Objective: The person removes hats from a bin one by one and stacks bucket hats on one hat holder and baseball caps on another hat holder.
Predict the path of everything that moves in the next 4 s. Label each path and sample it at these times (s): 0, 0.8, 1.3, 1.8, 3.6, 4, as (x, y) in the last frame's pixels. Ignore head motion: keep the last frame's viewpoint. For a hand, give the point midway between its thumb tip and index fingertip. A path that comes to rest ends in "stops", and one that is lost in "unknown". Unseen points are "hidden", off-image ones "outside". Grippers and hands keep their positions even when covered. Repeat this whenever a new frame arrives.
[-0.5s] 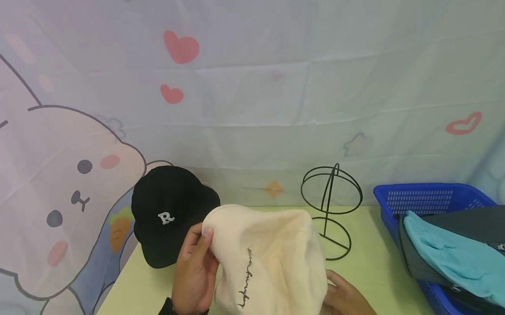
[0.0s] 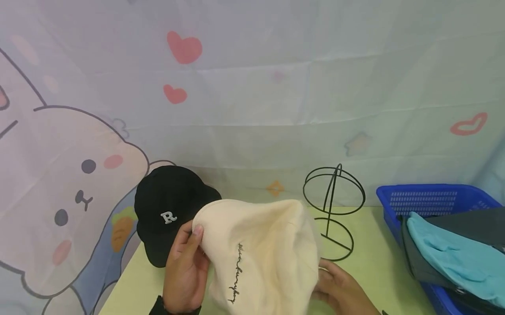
cream bucket hat: (260, 257) (245, 247) (230, 239) (216, 226) (159, 181) (150, 179)
left hand: (214, 217) (197, 209) (182, 206) (167, 200) (115, 174) unknown
right hand: (310, 258) (302, 247) (290, 234) (278, 220) (224, 176) (217, 172)

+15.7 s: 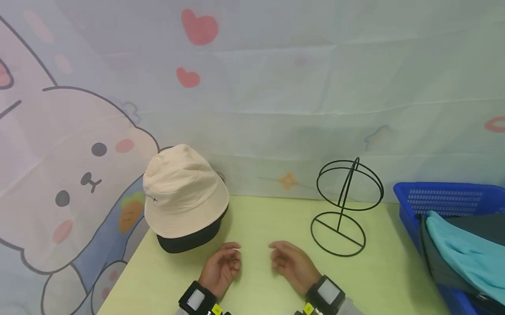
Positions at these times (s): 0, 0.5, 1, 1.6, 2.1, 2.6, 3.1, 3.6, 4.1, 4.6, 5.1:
left hand: (243, 241) (262, 242) (281, 241) (295, 241) (304, 242) stops
right hand: (279, 238) (292, 242) (312, 248) (330, 256) (342, 262) (358, 264) (386, 274) (430, 269) (474, 266) (491, 264) (487, 269)

